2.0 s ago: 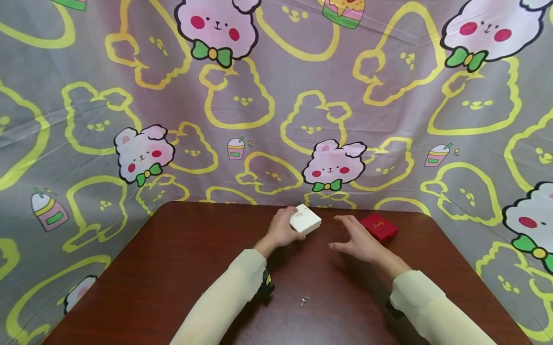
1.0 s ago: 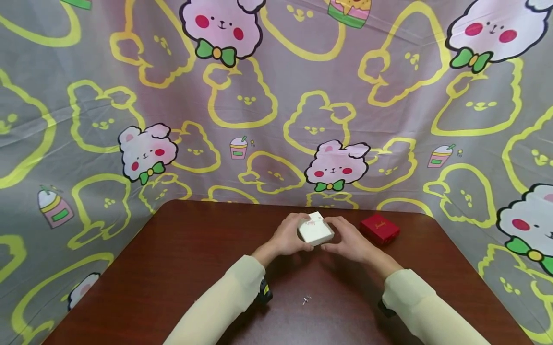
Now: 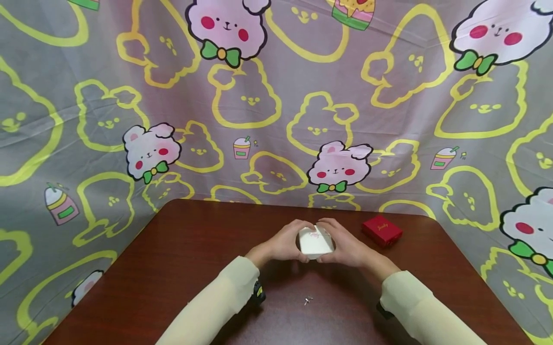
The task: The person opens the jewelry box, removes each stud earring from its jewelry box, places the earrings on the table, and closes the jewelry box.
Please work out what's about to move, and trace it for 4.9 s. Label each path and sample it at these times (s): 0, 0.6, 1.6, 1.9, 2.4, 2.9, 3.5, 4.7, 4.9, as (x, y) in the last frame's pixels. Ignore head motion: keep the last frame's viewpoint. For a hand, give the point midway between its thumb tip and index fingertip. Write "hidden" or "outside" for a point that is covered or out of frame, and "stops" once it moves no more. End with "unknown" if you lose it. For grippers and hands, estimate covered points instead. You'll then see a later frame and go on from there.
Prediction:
white jewelry box base with black insert: (316, 256) (312, 261) (310, 264) stops
left hand: (312, 246) (307, 245) (301, 253) stops
right hand: (315, 243) (313, 248) (313, 251) (312, 253) stops

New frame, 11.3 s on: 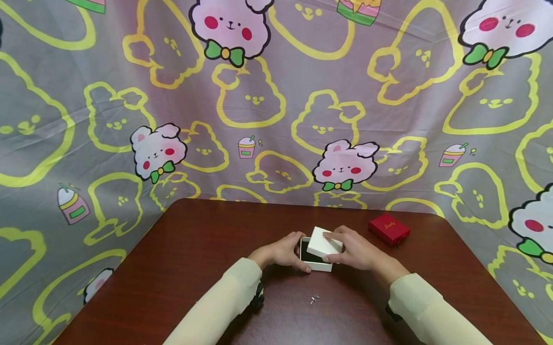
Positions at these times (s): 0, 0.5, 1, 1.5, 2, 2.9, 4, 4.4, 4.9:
white jewelry box lid: (325, 243) (328, 243) (331, 243) (333, 244) (338, 244) (343, 245) (346, 246) (349, 247) (354, 246)
right hand: (324, 247) (327, 247) (330, 247) (332, 247) (338, 248) (343, 249) (345, 252) (349, 252) (354, 251)

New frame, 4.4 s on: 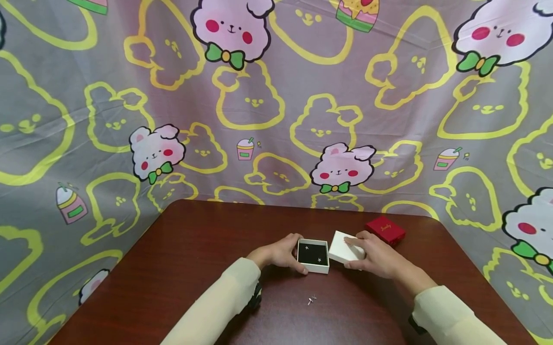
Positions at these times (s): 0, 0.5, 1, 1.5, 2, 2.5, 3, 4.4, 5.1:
white jewelry box lid: (347, 248) (351, 248) (356, 247) (362, 248) (363, 250) (363, 250) (362, 251) (353, 250) (367, 248)
right hand: (346, 253) (351, 253) (356, 252) (361, 254) (363, 255) (363, 257) (361, 253) (340, 250) (324, 252)

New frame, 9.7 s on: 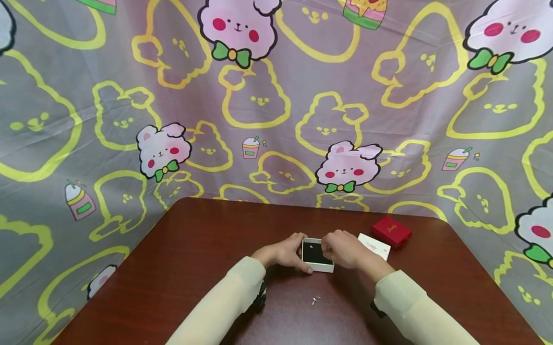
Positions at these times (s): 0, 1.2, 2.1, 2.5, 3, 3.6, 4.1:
small silver stud earring: hidden (323, 258) (319, 273) (316, 279) (313, 289) (309, 295) (309, 295)
right hand: (328, 256) (326, 258) (323, 273) (320, 278) (315, 289) (310, 295) (310, 285)

